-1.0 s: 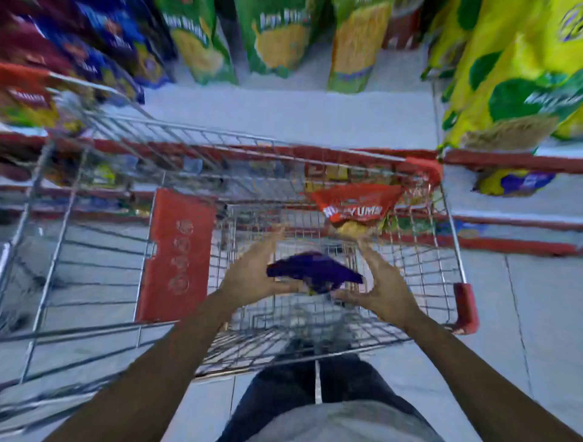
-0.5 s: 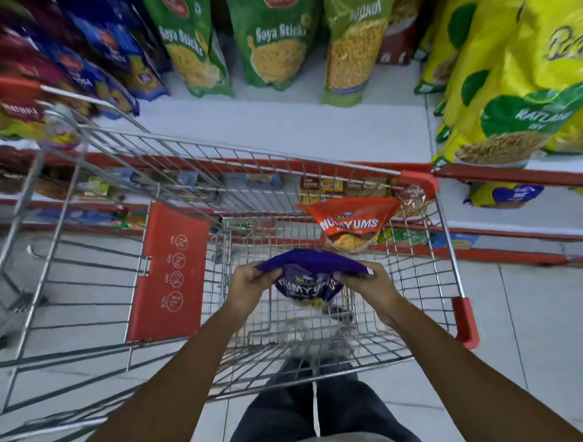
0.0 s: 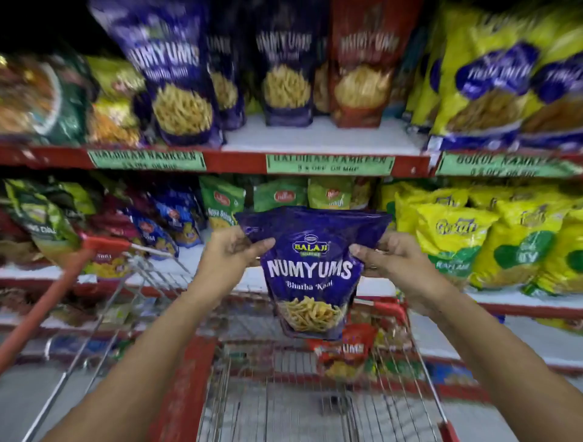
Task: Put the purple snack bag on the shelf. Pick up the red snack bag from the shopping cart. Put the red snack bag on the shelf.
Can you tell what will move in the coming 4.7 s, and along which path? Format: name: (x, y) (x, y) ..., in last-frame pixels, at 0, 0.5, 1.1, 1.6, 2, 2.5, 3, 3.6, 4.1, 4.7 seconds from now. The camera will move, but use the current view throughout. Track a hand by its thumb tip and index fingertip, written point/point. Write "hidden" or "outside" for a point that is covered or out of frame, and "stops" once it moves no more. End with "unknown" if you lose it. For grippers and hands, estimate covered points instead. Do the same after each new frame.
purple Numyums snack bag: (312, 272) (301, 77) (281, 75) (281, 79) (284, 74) stops
red Numyums snack bag: (343, 352) (343, 352) (343, 352) (343, 352) (343, 352) (343, 352) (344, 348) (367, 252) (409, 80) (389, 78)
left hand: (271, 242)/(273, 236) (254, 25)/(240, 39) (247, 43)/(248, 54) (260, 84)/(258, 84) (295, 162)/(271, 135) (344, 331)/(313, 298) (318, 349)/(319, 353) (325, 228)/(329, 237) (363, 46)/(372, 53) (354, 49)/(349, 54)
right hand: (351, 248)/(344, 240) (349, 31)/(341, 23) (312, 50)/(309, 53) (302, 94)/(299, 95) (312, 171)/(333, 140) (354, 333)/(378, 301) (363, 348)/(364, 348) (398, 235)/(400, 232) (452, 46)/(450, 48) (423, 52)/(424, 55)

